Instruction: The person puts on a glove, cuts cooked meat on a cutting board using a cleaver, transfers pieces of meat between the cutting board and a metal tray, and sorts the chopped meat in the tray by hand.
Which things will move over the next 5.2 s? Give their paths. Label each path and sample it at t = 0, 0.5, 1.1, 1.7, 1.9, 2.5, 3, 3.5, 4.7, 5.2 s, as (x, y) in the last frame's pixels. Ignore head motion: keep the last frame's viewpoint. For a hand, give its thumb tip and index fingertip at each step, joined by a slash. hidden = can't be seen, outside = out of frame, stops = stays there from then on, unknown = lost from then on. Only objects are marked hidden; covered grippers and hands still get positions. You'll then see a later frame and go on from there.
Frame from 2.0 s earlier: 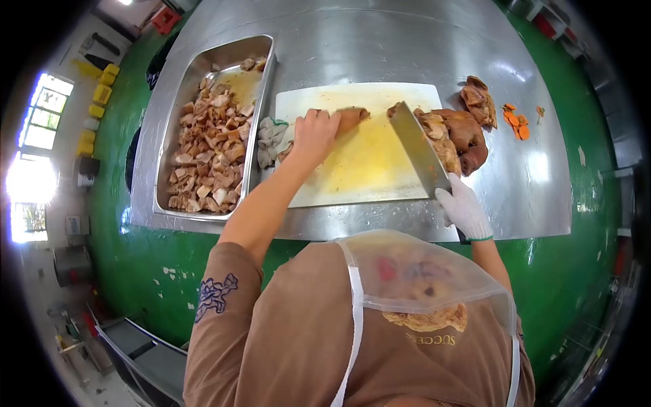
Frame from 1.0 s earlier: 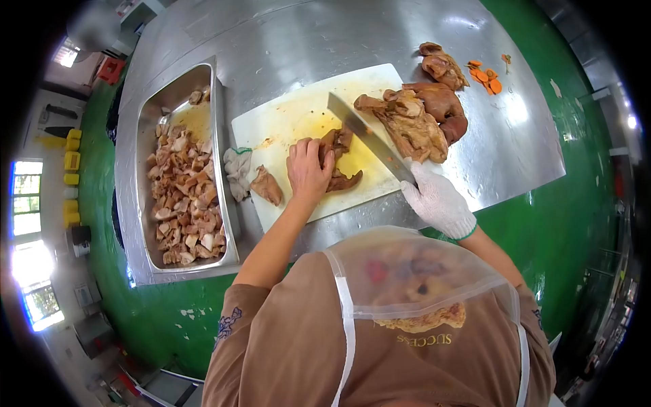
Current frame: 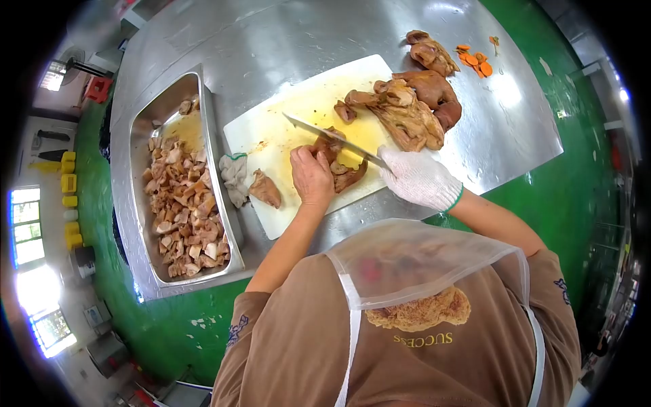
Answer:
steel cleaver: (344, 143) (304, 125) (332, 150) (337, 115) (358, 122) (386, 168) (366, 134) (375, 166) (356, 171) (326, 169)
curved dark strip of cooked meat: (337, 160) (336, 165) (334, 165) (343, 175) (350, 174) (350, 156) (347, 173) (345, 167) (327, 173) (327, 178)
left hand: (323, 153)/(312, 149) (324, 160)/(317, 153) (323, 165)/(319, 157) (327, 175)/(326, 163) (346, 176)/(342, 165) (358, 170)/(355, 162) (343, 186)/(344, 175) (350, 179)/(348, 169) (323, 189)/(327, 179) (323, 188)/(325, 182)
right hand: (386, 171)/(392, 164) (339, 140)/(341, 138) (389, 157)/(389, 153) (375, 130)/(377, 126) (408, 151)/(414, 145) (442, 195)/(440, 176) (403, 160)/(408, 157) (435, 185)/(435, 179) (412, 186)/(417, 179) (374, 179)/(380, 176)

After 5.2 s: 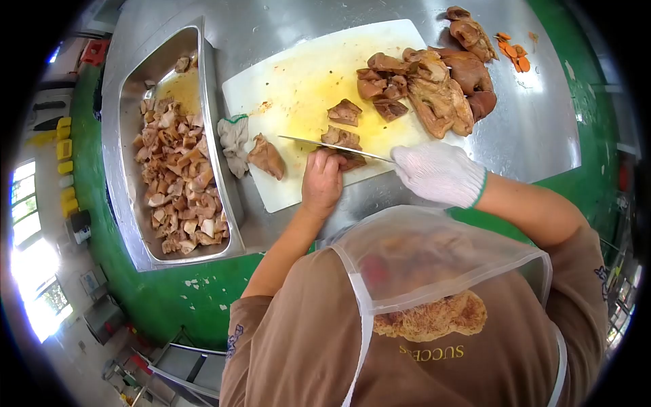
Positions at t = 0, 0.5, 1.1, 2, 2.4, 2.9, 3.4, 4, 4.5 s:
steel cleaver: (346, 149) (363, 140) (383, 159) (418, 103) (436, 127) (424, 129) (416, 128) (491, 137) (476, 139)
curved dark strip of cooked meat: (343, 155) (336, 165) (354, 143) (347, 124) hidden hidden hidden hidden hidden
handful of chopped meat chunks: (380, 91) (380, 91) (380, 91) (380, 91) (380, 91) (380, 91) (380, 91) (400, 88) (386, 93)
left hand: (337, 166)/(341, 159) (337, 178)/(340, 168) (346, 150)/(344, 144) (353, 137)/(353, 124) (266, 113)/(251, 91) (356, 141)/(338, 123) (359, 140)/(354, 120) (401, 105)/(377, 64) (371, 91)/(369, 80)
right hand: (401, 167)/(408, 164) (413, 158)/(420, 157) (437, 194)/(443, 187) (452, 159)/(457, 153) (458, 180)/(454, 173) (452, 188)/(455, 184) (450, 181)/(449, 167) (490, 188)/(486, 183) (479, 192)/(474, 187)

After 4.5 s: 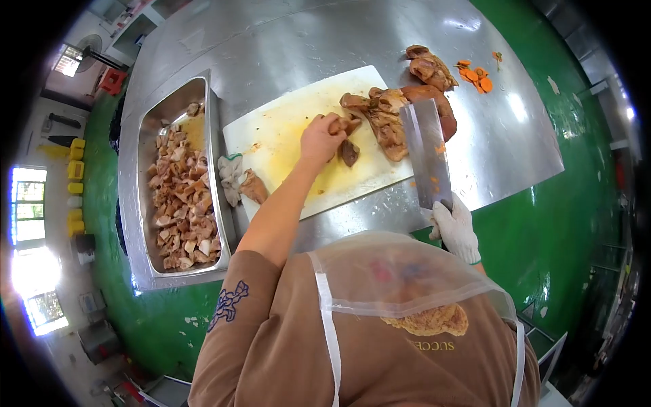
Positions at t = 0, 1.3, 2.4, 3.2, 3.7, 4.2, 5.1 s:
steel cleaver: (428, 157) (426, 160) (372, 159) (341, 181) (331, 156) (321, 177) (468, 147)
small wedge of cooked meat: (253, 187) (253, 187) (300, 165) (331, 169) (324, 172) (321, 170) hidden
left hand: (338, 131)/(336, 122) (366, 174)/(361, 171) (302, 185)/(301, 167) (326, 188)/(326, 172) (324, 186)/(323, 174) (323, 184)/(321, 169) (299, 123)/(300, 112)
right hand: (437, 204)/(434, 202) (434, 201)/(430, 201) (403, 194)/(403, 179) (390, 210)/(389, 186) (372, 186)/(377, 175) (370, 195)/(374, 190) (471, 196)/(466, 193)

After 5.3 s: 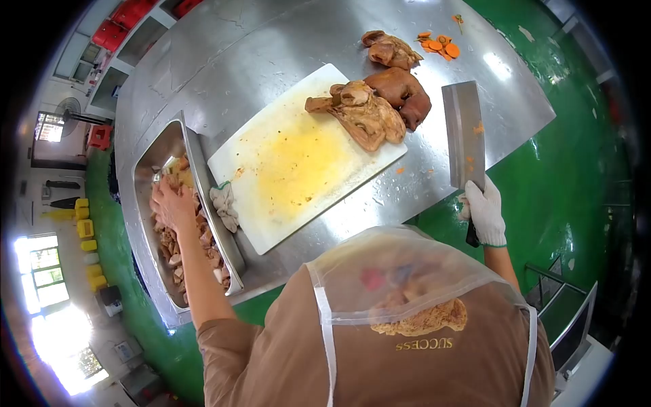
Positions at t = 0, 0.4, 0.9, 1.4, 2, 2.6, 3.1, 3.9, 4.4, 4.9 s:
steel cleaver: (465, 139) (413, 131) (370, 145) (378, 149) (369, 149) (361, 148) (331, 174) (317, 163) (308, 184) (294, 163)
large pale slab of cooked meat: (364, 114) (361, 114) (335, 136) (318, 148) (316, 153) (329, 142) (332, 144) (327, 134) stops
left hand: (177, 190)/(162, 179) (323, 115)/(320, 97) (323, 166)/(306, 162) (285, 153)/(288, 149) (121, 290)/(104, 287) (311, 172)/(308, 167) (303, 181)/(297, 179) (298, 188)/(292, 183) (303, 191)/(298, 183) (309, 191)/(303, 185)
right hand: (470, 183)/(465, 184) (433, 184)/(429, 179) (403, 186)/(405, 170) (408, 187)/(408, 176) (398, 180)/(391, 179) (402, 186)/(398, 167) (380, 201)/(374, 178) (363, 181)/(365, 170) (370, 202)/(364, 186) (333, 176)/(339, 171)

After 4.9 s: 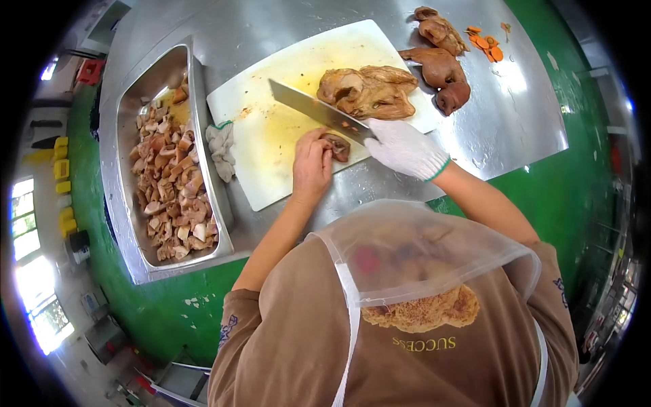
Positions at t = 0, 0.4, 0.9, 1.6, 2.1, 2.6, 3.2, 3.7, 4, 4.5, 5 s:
steel cleaver: (325, 114) (355, 123) (353, 141) (343, 129) (354, 133) (333, 128) (344, 127) (342, 131) (347, 134) (330, 122) (338, 133)
right hand: (370, 139)/(375, 135) (403, 163)/(405, 151) (406, 174)/(410, 172) (390, 155)/(395, 158) (401, 158)/(406, 164) (380, 146)/(375, 148) (391, 168)/(402, 165) (385, 168)/(390, 164) (392, 168)/(396, 167) (370, 157)/(374, 164) (378, 165)/(381, 174)

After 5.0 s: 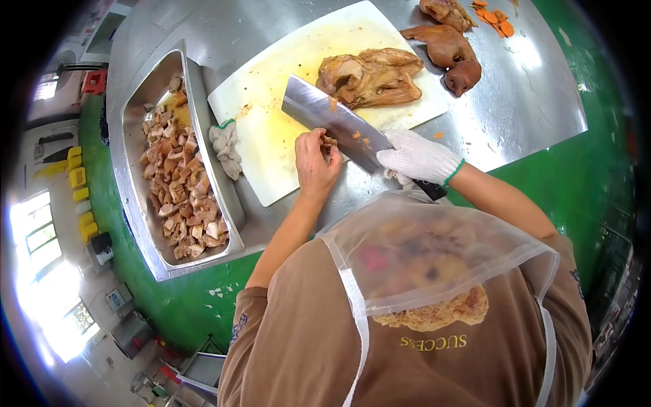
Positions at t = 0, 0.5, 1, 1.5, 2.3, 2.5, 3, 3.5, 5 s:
steel cleaver: (339, 125) (323, 124) (319, 126) (314, 135) (311, 91) (313, 87) (341, 104) (345, 102) (313, 142)
small dark knob of cooked meat: (327, 144) (325, 146) (327, 145) (318, 152) (292, 142) (292, 142) (303, 138) (308, 141) (299, 156)
left hand: (333, 148)/(326, 139) (324, 149)/(320, 144) (330, 150)/(322, 138) (323, 163)/(319, 156) (63, 276)/(58, 280) (73, 225)/(63, 225) (297, 131)/(291, 121) (300, 143)/(299, 136) (295, 158)/(295, 152)
right hand: (382, 156)/(387, 164) (367, 151)/(376, 151) (365, 157)/(373, 151) (363, 162)/(369, 156) (364, 140)/(358, 127) (365, 135)/(363, 126) (386, 149)/(393, 147) (390, 152)/(391, 144) (363, 162)/(374, 159)

